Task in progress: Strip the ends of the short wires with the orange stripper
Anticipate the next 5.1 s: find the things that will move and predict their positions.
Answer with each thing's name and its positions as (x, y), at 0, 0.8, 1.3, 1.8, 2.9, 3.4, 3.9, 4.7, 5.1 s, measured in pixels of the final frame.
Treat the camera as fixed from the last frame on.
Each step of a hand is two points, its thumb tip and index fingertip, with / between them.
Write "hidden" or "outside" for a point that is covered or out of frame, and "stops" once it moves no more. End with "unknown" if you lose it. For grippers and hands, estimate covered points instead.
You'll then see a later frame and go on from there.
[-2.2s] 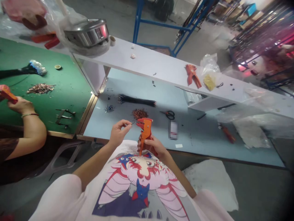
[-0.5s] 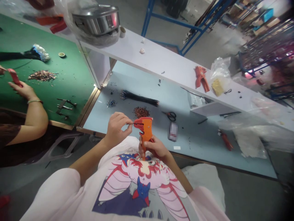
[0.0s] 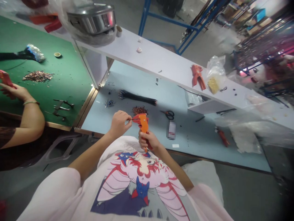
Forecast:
orange wire stripper: (144, 126) (139, 131) (144, 124) (144, 127) (145, 128) (146, 124) (140, 128) (133, 132) (133, 124)
short black wire: (130, 120) (127, 120) (128, 118) (133, 123) (135, 126) (137, 122) (120, 125) hidden hidden
left hand: (130, 120)/(131, 122) (129, 121)/(128, 121) (131, 120)/(129, 119) (136, 124)/(135, 124) (141, 127)/(141, 128) (141, 123)/(141, 123) (122, 125)/(122, 125) (111, 126)/(109, 121) (110, 127)/(109, 121)
right hand: (140, 133)/(143, 137) (139, 136)/(141, 133) (146, 126)/(138, 127) (145, 128)/(138, 131) (146, 129)/(142, 136) (147, 123)/(144, 128) unknown

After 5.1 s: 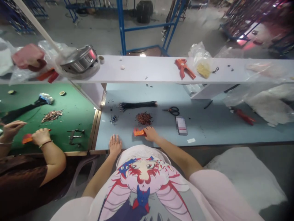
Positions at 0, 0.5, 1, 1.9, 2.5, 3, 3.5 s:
left hand: (120, 141)/(117, 136) (121, 142)/(117, 135) (123, 140)/(116, 136) (126, 139)/(115, 136) stops
right hand: (145, 136)/(144, 131) (145, 131)/(147, 130) (154, 112)/(155, 110) (157, 109)/(160, 106) (161, 104)/(160, 103) (158, 106)/(158, 106) (158, 105)/(158, 106)

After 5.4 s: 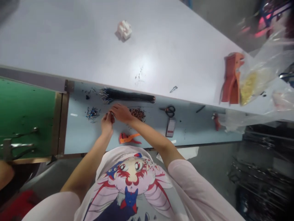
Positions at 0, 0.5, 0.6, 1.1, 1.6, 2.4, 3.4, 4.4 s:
short black wire: (112, 113) (109, 124) (106, 127) (106, 124) (113, 134) (103, 155) hidden (95, 164)
left hand: (110, 112)/(111, 116) (85, 120)/(88, 120) (81, 124)/(84, 125) (81, 129)/(83, 130) (84, 135)/(86, 136) (111, 150)/(109, 146) (117, 157)/(120, 154) (100, 166)/(98, 163)

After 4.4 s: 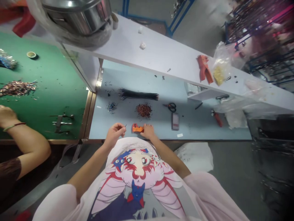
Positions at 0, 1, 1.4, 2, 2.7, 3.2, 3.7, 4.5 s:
orange wire stripper: (138, 129) (144, 124) (149, 128) (151, 132) (151, 129) (155, 122) (159, 120) (153, 135)
short black wire: (122, 128) (125, 130) (131, 135) (134, 136) (134, 130) (125, 135) (127, 139) (135, 131)
left hand: (126, 128)/(124, 129) (126, 131)/(126, 133) (134, 136)/(136, 136) (140, 137)/(140, 137) (137, 131)/(137, 129) (141, 136)/(143, 137) (143, 135)/(144, 132) (138, 132)/(138, 132)
right hand: (141, 133)/(143, 128) (131, 130)/(131, 127) (136, 135)/(138, 133) (149, 141)/(148, 139) (152, 141)/(146, 133) (147, 134)/(147, 130) (147, 131)/(147, 125) (159, 149)/(149, 144)

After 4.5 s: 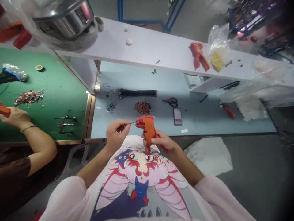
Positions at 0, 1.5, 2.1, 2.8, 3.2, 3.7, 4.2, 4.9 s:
orange wire stripper: (148, 130) (147, 127) (148, 127) (164, 132) (180, 125) (209, 131) (205, 122) (170, 115)
short black wire: (126, 124) (129, 123) (130, 123) (138, 125) (144, 125) (158, 127) (156, 122) (134, 121)
left hand: (129, 125)/(130, 125) (132, 123)/(134, 123) (133, 124)/(134, 124) (140, 126)/(140, 127) (146, 124)/(147, 127) (160, 128)/(161, 131) (158, 123)/(158, 124) (137, 122)/(136, 123)
right hand: (151, 141)/(143, 137) (147, 138)/(147, 139) (148, 137)/(150, 139) (167, 149)/(153, 141) (169, 138)/(158, 132) (183, 142)/(171, 139) (177, 134)/(171, 135) (160, 120)/(157, 120)

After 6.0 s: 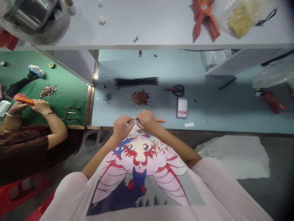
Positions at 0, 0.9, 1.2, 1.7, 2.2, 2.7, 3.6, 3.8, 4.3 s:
short black wire: (133, 120) (133, 124) (132, 125) (119, 125) (125, 125) (126, 124) (126, 122) (129, 120) (131, 121)
left hand: (132, 121)/(133, 122) (132, 125)/(131, 128) (131, 127)/(131, 130) (120, 126)/(120, 128) (126, 127)/(126, 128) (127, 126)/(127, 127) (128, 124)/(128, 123) (130, 123)/(129, 122) (132, 123)/(132, 124)
right hand: (138, 120)/(137, 120) (139, 123)/(138, 124) (137, 124)/(136, 124) (148, 108)/(146, 107) (140, 110)/(137, 108) (144, 105)/(142, 104) (139, 113)/(136, 110) (133, 117)/(131, 115) (147, 107)/(144, 110)

